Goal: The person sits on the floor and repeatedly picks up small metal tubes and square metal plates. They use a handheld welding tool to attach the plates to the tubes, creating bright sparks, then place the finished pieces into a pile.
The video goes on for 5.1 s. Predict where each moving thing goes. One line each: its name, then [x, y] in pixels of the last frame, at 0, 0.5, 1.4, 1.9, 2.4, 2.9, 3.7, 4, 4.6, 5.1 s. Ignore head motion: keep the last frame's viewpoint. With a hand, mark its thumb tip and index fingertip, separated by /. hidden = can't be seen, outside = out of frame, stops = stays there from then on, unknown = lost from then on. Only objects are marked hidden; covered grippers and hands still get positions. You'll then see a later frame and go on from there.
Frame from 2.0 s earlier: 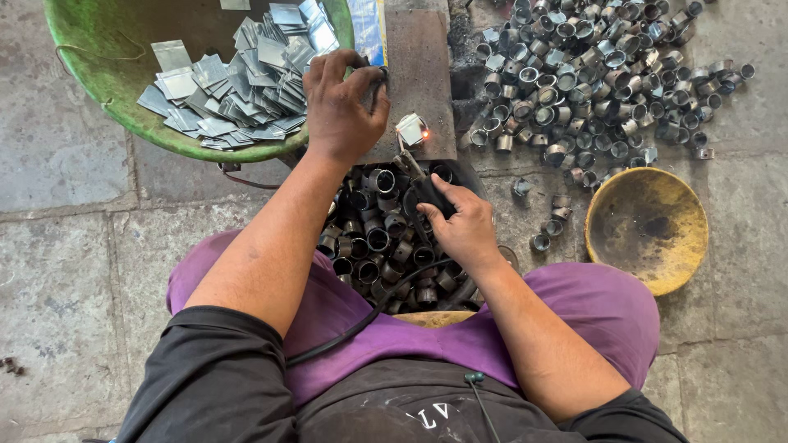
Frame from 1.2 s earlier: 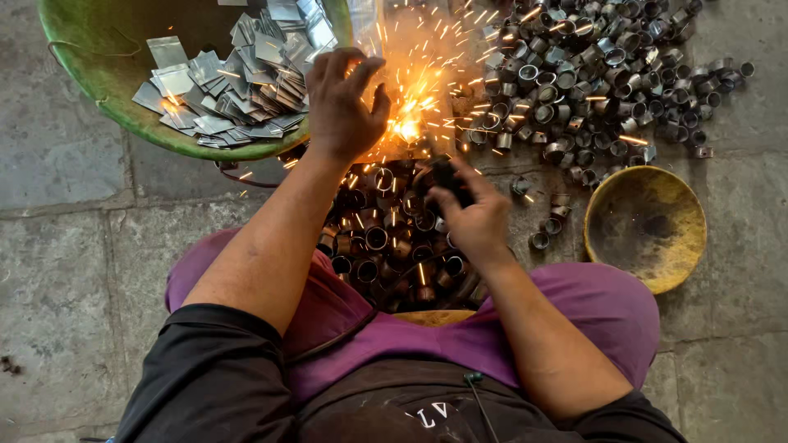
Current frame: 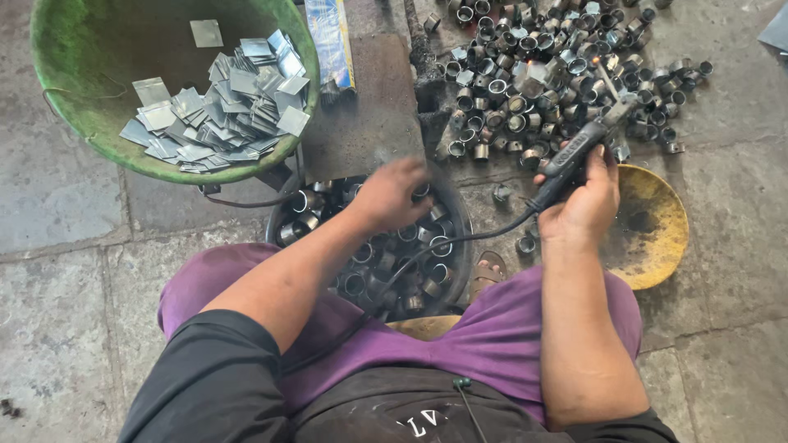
black welding electrode holder: [575, 154] [565, 158] [546, 156] [534, 162] [536, 160] [531, 163] [526, 162] [517, 163] [498, 163] [468, 177]
square metal plate: [293, 121] [293, 121] [293, 121] [293, 121] hidden hidden [304, 116] [379, 137] [392, 145] [392, 144]
left hand: [427, 205]/[429, 177] [367, 249]/[367, 248] [399, 182]/[396, 144] [398, 164]/[393, 133] [321, 103]/[308, 81] [312, 133]/[303, 103] [309, 134]/[305, 111] [380, 149]/[378, 125] [393, 168]/[380, 122] [392, 164]/[381, 125]
right hand: [604, 149]/[595, 136] [593, 148]/[588, 139] [570, 149]/[567, 142] [557, 150]/[554, 142] [557, 150]/[556, 142] [551, 152]/[549, 144] [543, 151]/[543, 145] [536, 151]/[533, 144] [492, 158]/[503, 143] [437, 197]/[476, 161]

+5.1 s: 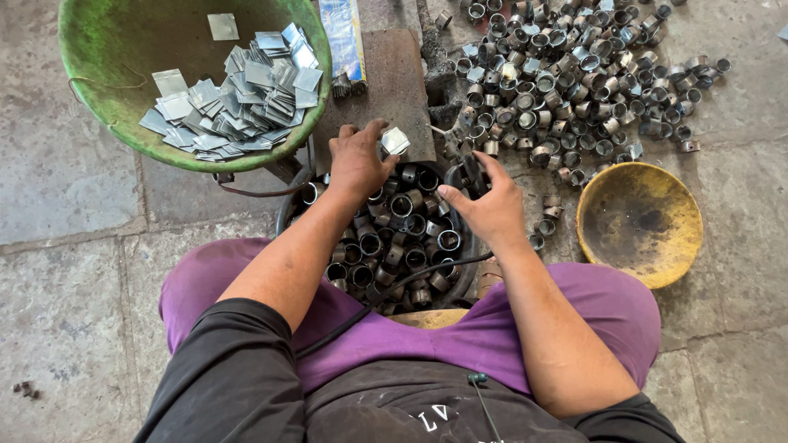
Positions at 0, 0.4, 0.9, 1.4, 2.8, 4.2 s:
black welding electrode holder: [470, 172] [463, 173] [453, 178] [450, 178] [452, 184] [443, 185]
left hand: [396, 160]/[385, 122] [395, 157]/[391, 141] stops
right hand: [439, 192]/[478, 157] [435, 195]/[472, 157] [427, 204]/[455, 166] [426, 202]/[455, 165] [437, 191]/[454, 176] [433, 208]/[455, 176]

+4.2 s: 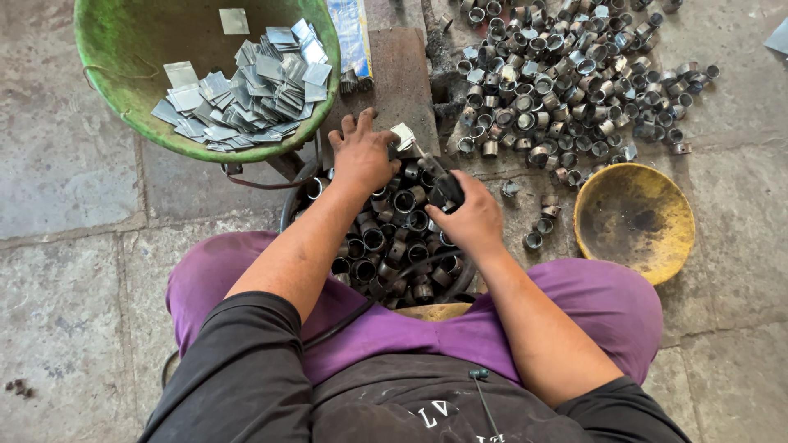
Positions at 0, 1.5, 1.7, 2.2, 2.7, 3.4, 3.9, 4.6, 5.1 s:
black welding electrode holder: [443, 186] [451, 185] [451, 187] [451, 187] [453, 188] [473, 179] [442, 187] [417, 192] [423, 196]
left hand: [395, 171]/[396, 144] [397, 169]/[396, 142] [396, 167]/[396, 141] [396, 168]/[394, 145] [387, 161]/[385, 132] [395, 167]/[392, 143] [380, 114]/[369, 80] [345, 83]/[328, 46] [346, 84]/[326, 45]
right hand: [433, 209]/[455, 177] [430, 206]/[459, 170] [431, 209]/[455, 175] [430, 208]/[455, 173] [429, 207]/[451, 172] [466, 177]/[479, 161] [434, 196]/[449, 173] [423, 210]/[428, 188] [421, 211]/[427, 186]

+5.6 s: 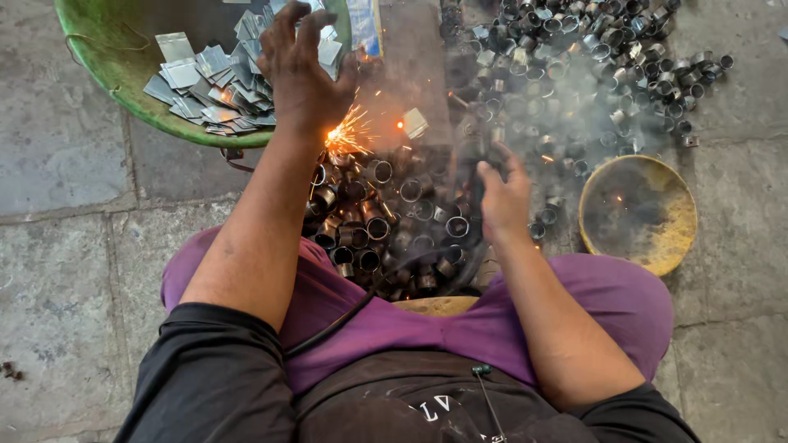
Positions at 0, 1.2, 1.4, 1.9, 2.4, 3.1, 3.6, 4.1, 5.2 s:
black welding electrode holder: [480, 166] [464, 170] [464, 172] [494, 164] [527, 159] [539, 161] [632, 159] [616, 151] [600, 145]
short metal tube: [414, 127] [414, 127] [414, 127] [414, 127] [412, 130] [427, 148] [548, 109] hidden hidden
square metal plate: [414, 122] [414, 122] [414, 122] [414, 122] [412, 125] [428, 144] [548, 104] hidden hidden
left hand: [350, 60]/[331, 21] [354, 65]/[341, 26] [354, 64]/[339, 25] [357, 65]/[344, 29] [401, 153]/[420, 93] [410, 161]/[454, 112] [462, 195]/[477, 148] [384, 253]/[378, 253] [339, 61]/[326, 44]
right hand: [481, 161]/[488, 140] [439, 199]/[471, 158] [439, 198]/[466, 158] [485, 155]/[495, 140] [541, 147]/[524, 157] [549, 147]/[543, 152] [653, 137]/[635, 142] [627, 140]/[619, 142] [597, 147]/[606, 133]

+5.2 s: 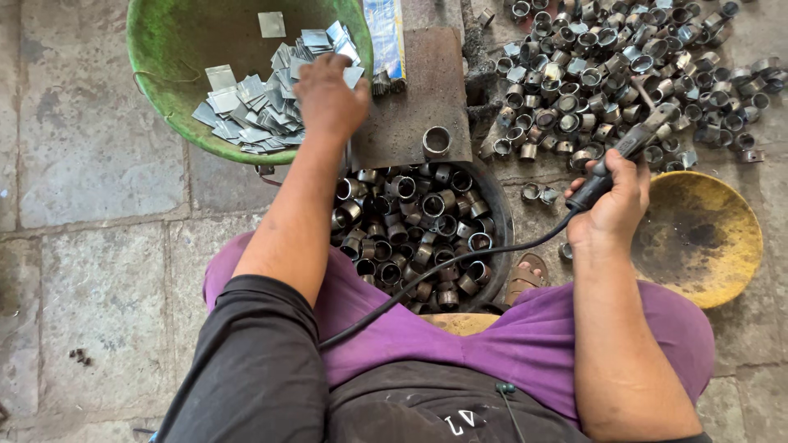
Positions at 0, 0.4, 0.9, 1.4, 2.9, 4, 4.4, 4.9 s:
black welding electrode holder: [619, 155] [613, 153] [601, 156] [590, 155] [486, 181] [504, 165] [447, 192] [445, 194]
square metal plate: [353, 76] [359, 78] [365, 81] [440, 136] stops
left hand: [364, 81]/[353, 67] [363, 94]/[353, 84] [365, 95]/[355, 76] [430, 155]/[429, 127] [430, 156]/[422, 145] [425, 121]/[417, 97] [397, 81]/[387, 64] [396, 85]/[386, 69]
right hand: [615, 157]/[626, 143] [606, 156]/[617, 143] [594, 155]/[604, 141] [582, 156]/[596, 137] [464, 209]/[495, 168] [493, 186]/[511, 145] [449, 219]/[450, 182] [447, 217]/[447, 182]

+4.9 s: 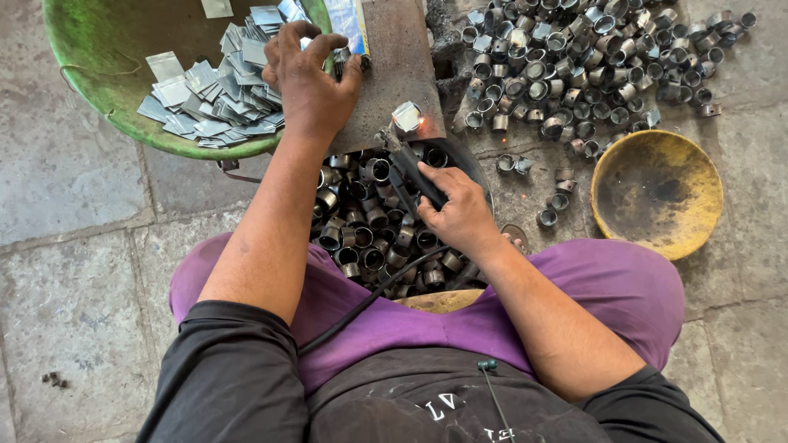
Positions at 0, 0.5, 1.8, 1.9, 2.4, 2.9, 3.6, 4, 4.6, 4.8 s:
black welding electrode holder: [419, 177] [418, 179] [532, 120] [535, 119] [568, 113] [620, 125] [605, 121] [601, 118] [582, 126] [580, 124]
short metal tube: hidden hidden hidden hidden hidden [375, 171] [427, 142] [413, 120] [411, 131] [411, 131]
left hand: [357, 64]/[344, 47] [354, 65]/[343, 46] [399, 137]/[412, 78] [392, 133]/[405, 77] [401, 223]/[439, 189] [374, 208]/[380, 196] [422, 143]/[424, 130] [411, 116]/[400, 105] [269, 65]/[258, 43] [285, 93]/[294, 45]
right hand: [422, 201]/[420, 164] [422, 200]/[420, 164] [539, 141]/[548, 115] [542, 139]/[552, 112] [576, 134]/[584, 108] [630, 136]/[619, 125] [613, 135]/[614, 116] [605, 139]/[614, 115] [591, 141]/[595, 116] [588, 141]/[593, 118]

